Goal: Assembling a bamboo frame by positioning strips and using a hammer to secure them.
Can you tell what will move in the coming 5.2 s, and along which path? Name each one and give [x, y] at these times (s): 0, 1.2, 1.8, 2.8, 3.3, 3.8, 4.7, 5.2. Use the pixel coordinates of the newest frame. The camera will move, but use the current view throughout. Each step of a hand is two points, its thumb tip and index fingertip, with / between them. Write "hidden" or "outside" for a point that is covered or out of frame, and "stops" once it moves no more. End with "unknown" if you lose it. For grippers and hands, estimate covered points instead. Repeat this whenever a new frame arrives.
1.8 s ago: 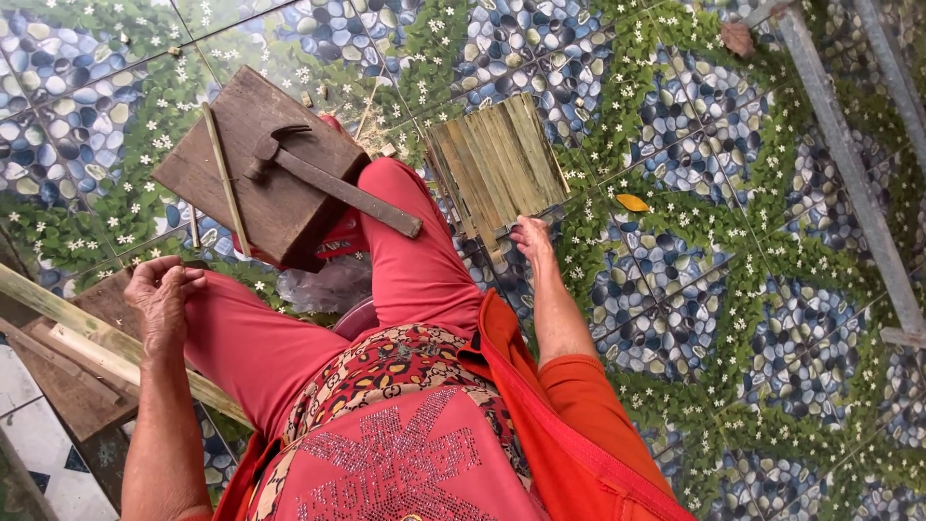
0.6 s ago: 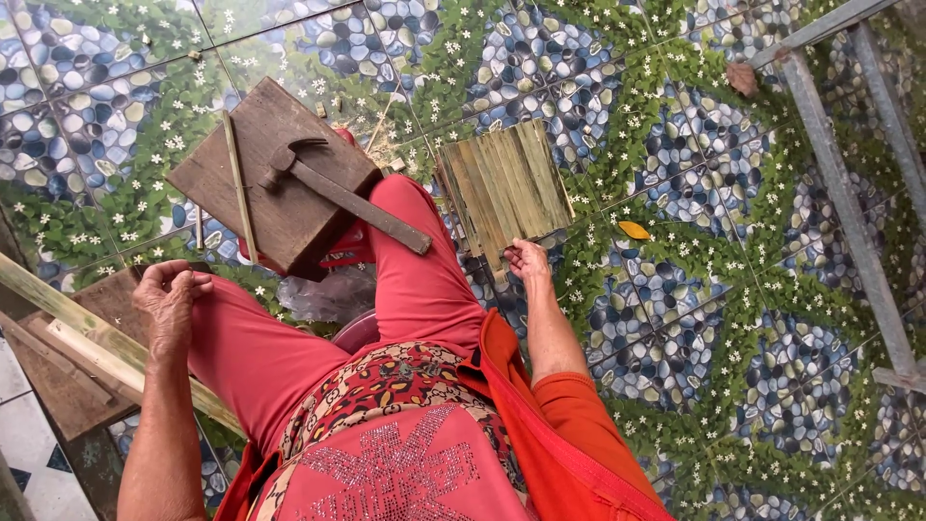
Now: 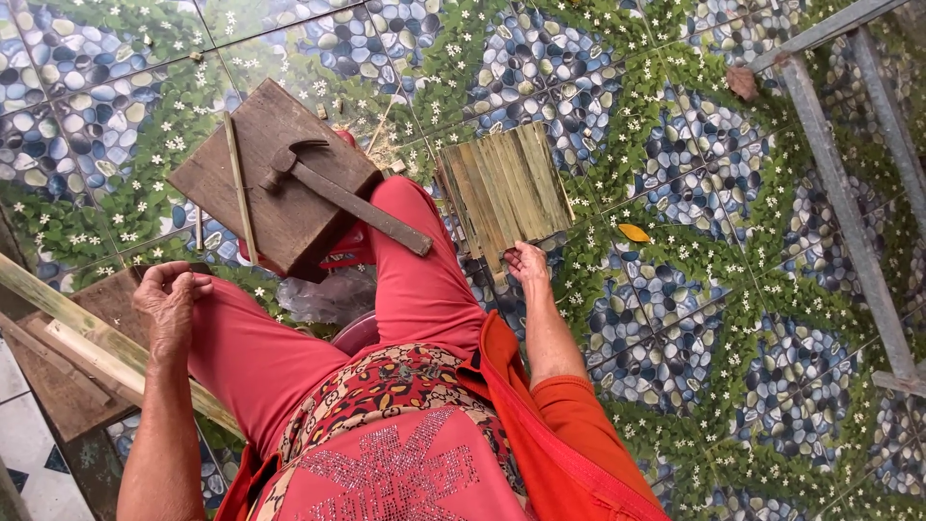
left hand: [187, 273]/[188, 265] [177, 283]/[178, 274] [178, 287]/[178, 278] [176, 291]/[178, 281] [179, 294]/[175, 285] stops
right hand: [516, 241]/[513, 244] [562, 226]/[559, 230] [552, 230]/[556, 231] [561, 226]/[573, 225] stops

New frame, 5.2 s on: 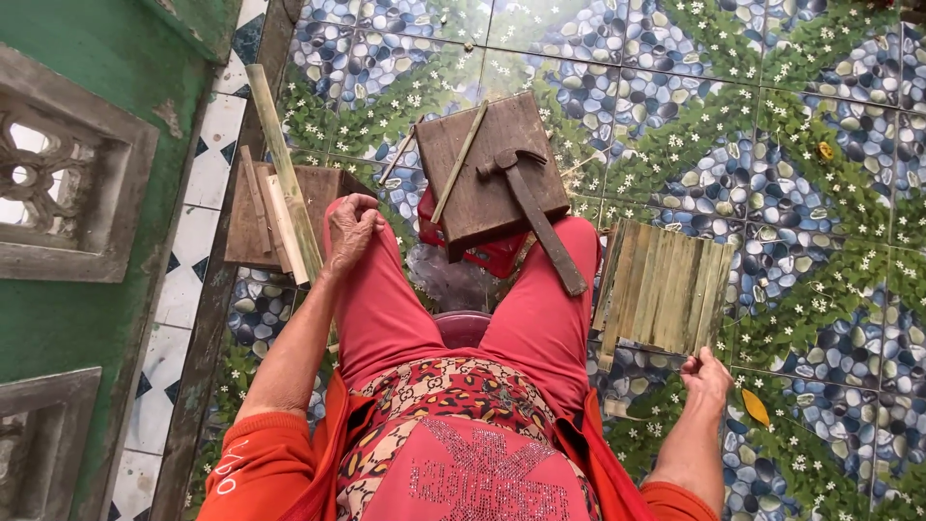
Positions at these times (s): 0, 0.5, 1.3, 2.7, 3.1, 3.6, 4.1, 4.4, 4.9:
pair of flat bamboo slats: [709, 298] [711, 299] [718, 296] [726, 297] [741, 295] [766, 287] [755, 248] [712, 210] [527, 142]
right hand: [703, 347]/[710, 355] [713, 349]/[715, 357] [707, 351]/[711, 357] [714, 355]/[716, 356] [725, 356]/[730, 358] [751, 353]/[755, 353] [757, 327]/[753, 332] [725, 293]/[721, 298] [555, 220]/[555, 225]

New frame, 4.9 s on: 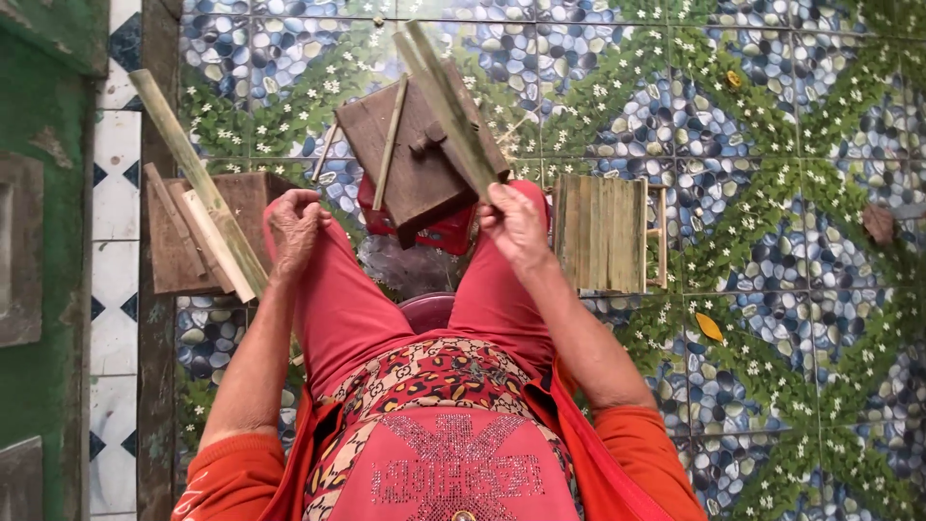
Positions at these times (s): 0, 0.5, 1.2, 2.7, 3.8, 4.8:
pair of flat bamboo slats: [449, 111] [401, 133] [410, 141] [400, 140] [394, 143] [400, 147]
left hand: [316, 207]/[321, 195] [362, 198]/[357, 194] [386, 199]/[377, 196] [393, 197]/[393, 196] [393, 206]/[392, 201] [330, 188]/[327, 174]
right hand: [492, 186]/[492, 192] [429, 194]/[429, 198] [412, 201]/[417, 201] [401, 207]/[397, 216] [402, 216]/[400, 227] [646, 222]/[649, 203]

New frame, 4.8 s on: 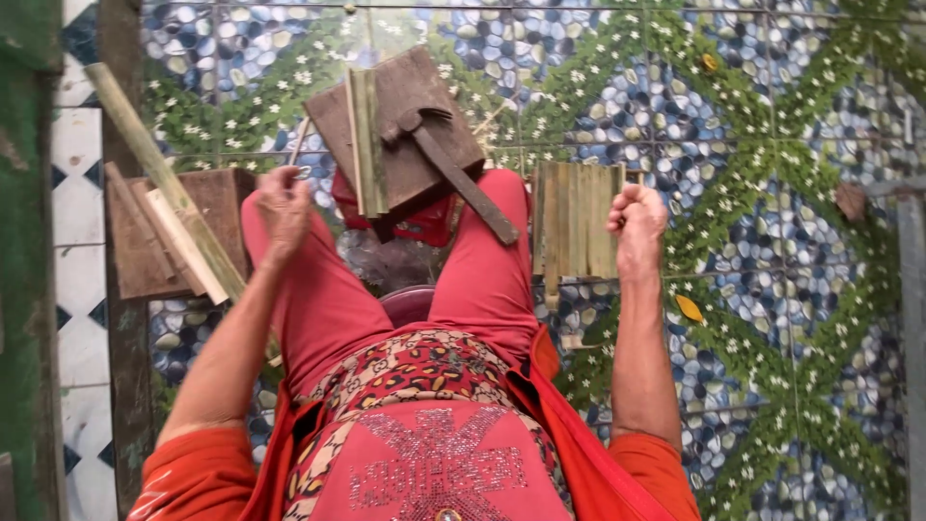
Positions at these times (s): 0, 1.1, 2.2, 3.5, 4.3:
claw hammer: [453, 174] [453, 174] [453, 174] [447, 160] [432, 151]
cross-shaped bamboo piece: hidden [621, 215] [706, 149] [324, 144] [322, 161]
left hand: [301, 185]/[297, 170] [279, 220]/[273, 205] [277, 207]/[274, 192] [302, 216]/[310, 220] [293, 226]/[299, 235]
right hand: [622, 209]/[625, 190] [635, 215]/[634, 206] [747, 152]/[740, 160] [473, 210]/[481, 187] [459, 197]/[463, 191]

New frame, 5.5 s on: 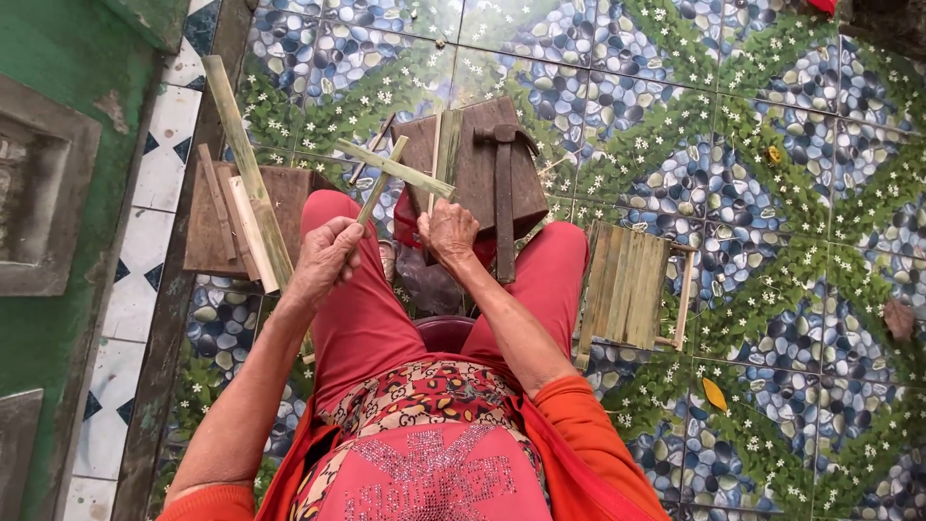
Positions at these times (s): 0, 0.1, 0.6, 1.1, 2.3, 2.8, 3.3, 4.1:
narrow bamboo strip: [434, 162] [435, 162] [469, 151] [426, 159] [422, 186] [426, 158] [413, 166] [421, 178]
cross-shaped bamboo piece: [391, 168] [393, 168] [372, 139] [389, 134] [408, 143] [426, 160] [438, 178] [438, 180]
left hand: [360, 225]/[369, 233] [364, 226]/[370, 235] [367, 210]/[374, 206] [392, 201]/[399, 197] [411, 210]/[418, 204] [405, 212]/[414, 204] [418, 219]/[426, 216] [427, 211]/[433, 205]
right hand: [423, 214]/[441, 218] [429, 214]/[443, 222] [480, 210]/[487, 206] [450, 247]/[441, 238] [420, 255]/[423, 253] [477, 219]/[479, 215] [470, 213]/[470, 192] [473, 214]/[469, 187]

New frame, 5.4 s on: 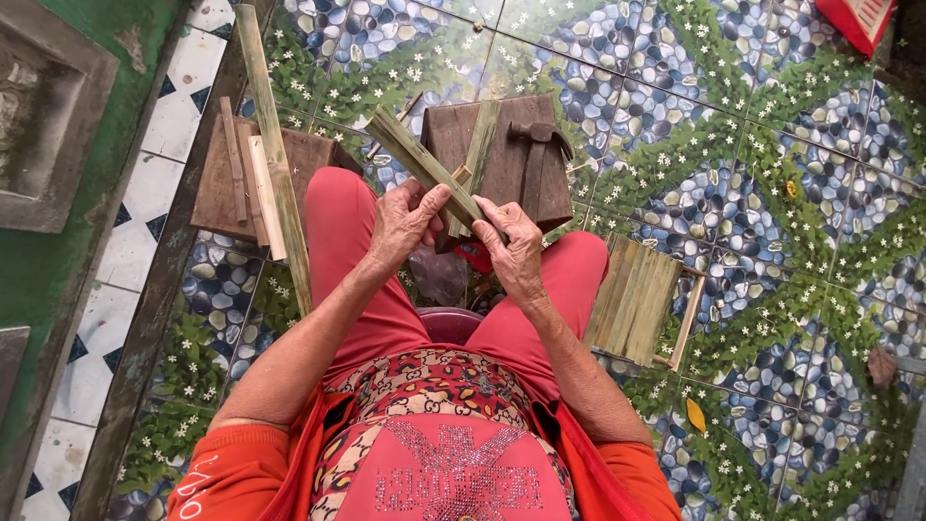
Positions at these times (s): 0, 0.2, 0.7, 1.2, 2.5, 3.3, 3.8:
narrow bamboo strip: [431, 174] [429, 175] [410, 182] [409, 185] [421, 180] [423, 188] [424, 187]
cross-shaped bamboo piece: [447, 181] [445, 183] [429, 189] [426, 192] [436, 196] stops
left hand: [447, 188]/[440, 207] [445, 191]/[436, 212] [428, 190]/[420, 214] [424, 191]/[420, 217] [441, 203]/[421, 214] stops
right hand: [476, 221]/[475, 197] [473, 222]/[473, 199] [455, 227]/[456, 204] [452, 227]/[454, 205] [439, 242]/[447, 210] [445, 241]/[451, 213] [447, 242]/[454, 211]

